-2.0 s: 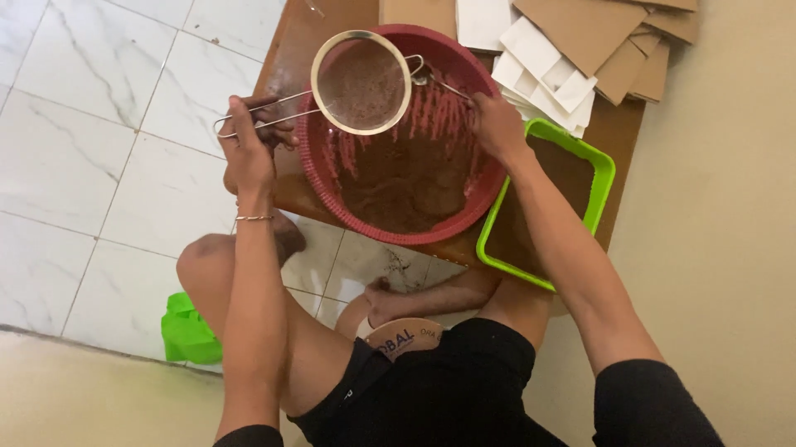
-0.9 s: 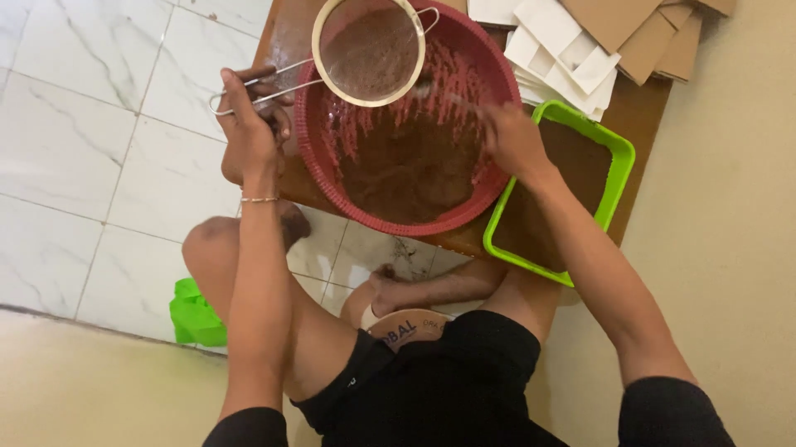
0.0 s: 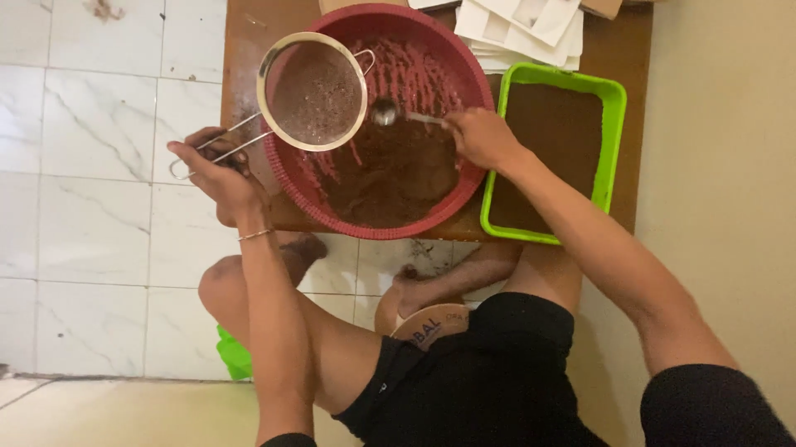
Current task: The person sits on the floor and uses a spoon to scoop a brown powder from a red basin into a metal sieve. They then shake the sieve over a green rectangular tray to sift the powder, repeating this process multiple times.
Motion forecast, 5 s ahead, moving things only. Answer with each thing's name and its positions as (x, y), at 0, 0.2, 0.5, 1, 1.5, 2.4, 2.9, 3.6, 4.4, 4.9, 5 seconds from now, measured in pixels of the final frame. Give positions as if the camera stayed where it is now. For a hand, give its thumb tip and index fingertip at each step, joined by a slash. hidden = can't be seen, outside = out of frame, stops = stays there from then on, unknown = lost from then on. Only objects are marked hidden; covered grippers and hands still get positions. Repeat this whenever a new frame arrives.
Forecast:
metal sieve with wire handle: (312, 92) (312, 90) (324, 96) (357, 110) (366, 118) (367, 111) (369, 109) (371, 105) (368, 109) (364, 124) (364, 118)
metal spoon: (415, 117) (423, 163) (440, 161) (402, 125) (403, 130) (408, 119) (402, 105) (401, 108) (418, 108) (474, 122) (446, 152)
left hand: (168, 146)/(216, 132) (171, 141)/(222, 127) (186, 134)/(234, 129) (221, 128)/(273, 121) (238, 125)/(287, 123) (269, 110)/(314, 127) (252, 119)/(297, 123) (256, 123)/(298, 117) (254, 122)/(296, 122) (249, 158)/(280, 151) (250, 161)/(276, 150)
right hand: (451, 129)/(447, 128) (452, 169)/(450, 180) (468, 164)/(479, 186) (429, 146)/(428, 148) (423, 135)/(430, 129) (433, 129)/(427, 126) (437, 130)/(424, 110) (434, 132)/(421, 116) (446, 135)/(435, 119) (500, 155)/(484, 151) (473, 177)/(460, 169)

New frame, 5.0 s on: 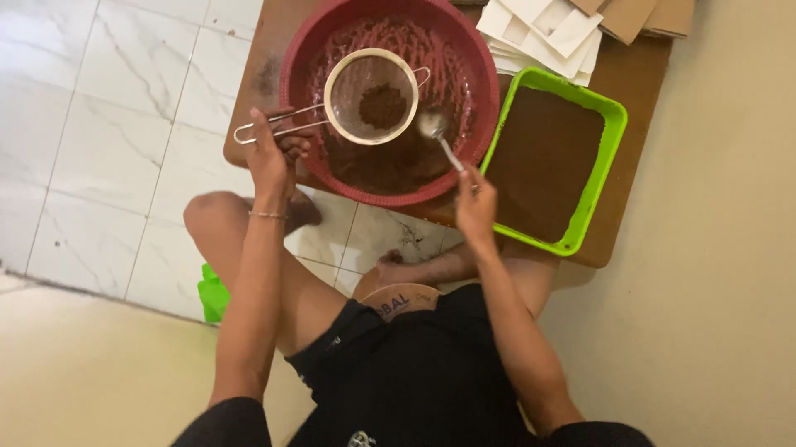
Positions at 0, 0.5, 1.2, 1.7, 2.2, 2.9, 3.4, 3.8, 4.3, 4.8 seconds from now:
metal sieve with wire handle: (371, 96) (351, 91) (398, 106) (438, 134) (563, 157) (584, 165) (574, 166) (576, 144) (607, 136) (627, 161)
metal spoon: (446, 148) (431, 197) stops
left hand: (251, 111)/(282, 108) (236, 137)/(250, 130) (286, 130)/(297, 129) (336, 134)/(352, 135) (472, 128)/(488, 137) (518, 107)/(524, 127) (514, 94)/(515, 117) (518, 71)/(515, 93) (548, 66)/(542, 85) (578, 74)/(573, 95)
right hand: (466, 177)/(457, 167) (503, 287)/(499, 280) (537, 301)/(532, 309) (527, 338)/(519, 337) (610, 240)/(626, 235) (617, 239)/(629, 236) stops

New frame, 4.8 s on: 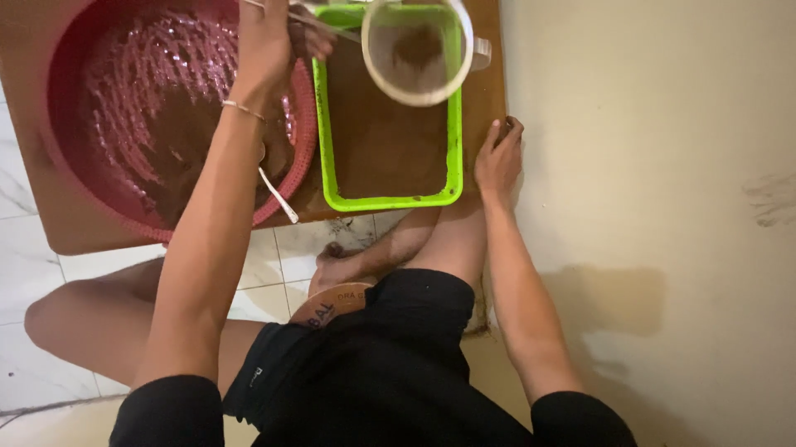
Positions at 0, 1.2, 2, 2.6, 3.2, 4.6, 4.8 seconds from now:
metal sieve with wire handle: (417, 47) (423, 78) (384, 129) (374, 139) (349, 134) (40, 127) (2, 135)
metal spoon: (269, 184) (269, 184) (269, 184) (269, 184) (269, 184) (257, 173) (248, 163)
left hand: outside/(311, 4) (299, 29)/(339, 50) (258, 76)/(298, 97) (248, 81)/(289, 106) (214, 103)/(264, 113) outside outside
right hand: (496, 125)/(507, 120) (496, 121)/(508, 116) (497, 121)/(508, 117) (497, 119)/(508, 116) (497, 112)/(508, 112) (283, 193)/(291, 209) (276, 180)/(285, 201)

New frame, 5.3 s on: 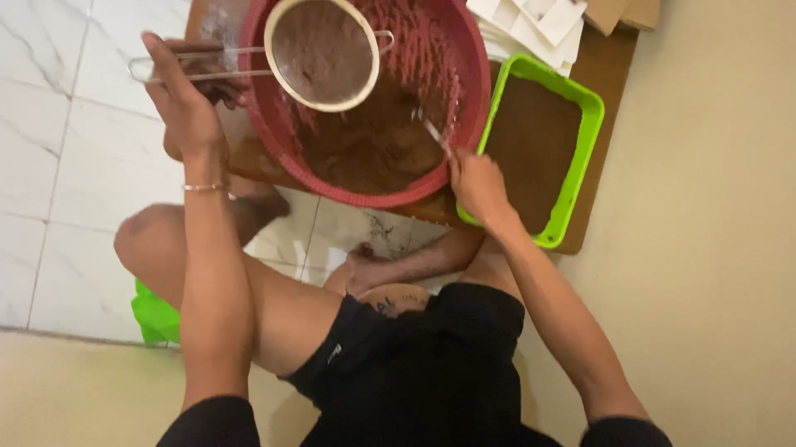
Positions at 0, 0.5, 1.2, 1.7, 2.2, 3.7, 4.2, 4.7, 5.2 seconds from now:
metal sieve with wire handle: (321, 53) (360, 62) (345, 44) (373, 78) (372, 72) (337, 41) (293, 0) (289, 4) (290, 7)
metal spoon: (434, 133) (418, 178) (450, 168) (399, 112) (408, 110) (414, 111) (413, 89) (400, 139) (386, 95)
left hand: (163, 41)/(233, 50) (205, 30)/(266, 42) (201, 30)/(256, 34) (256, 29)/(304, 59) (239, 20)/(296, 50) (176, 29)/(250, 39) (117, 33)/(190, 13) (108, 39)/(188, 20) (111, 44)/(192, 24)
right hand: (447, 160)/(438, 181) (432, 194)/(425, 215) (474, 191)/(461, 209) (412, 149)/(411, 165) (422, 151)/(421, 162) (443, 149)/(428, 165) (434, 115)/(435, 123) (446, 159)/(441, 150) (409, 107)/(415, 107)

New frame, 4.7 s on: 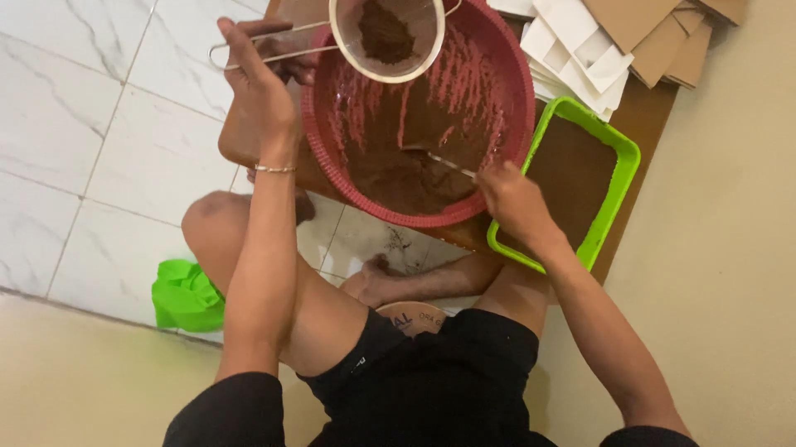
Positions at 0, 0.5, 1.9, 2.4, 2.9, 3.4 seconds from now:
metal sieve with wire handle: (387, 29) (388, 32) (392, 29) (402, 22) (397, 18) (395, 18)
metal spoon: (445, 163) (437, 119) (419, 154) (407, 93) (422, 103) (381, 144)
right hand: (485, 188)/(480, 179) (455, 134)/(459, 135) (472, 164)/(455, 149) (420, 108)/(415, 93) (443, 117)/(441, 113) (430, 155)/(413, 134)

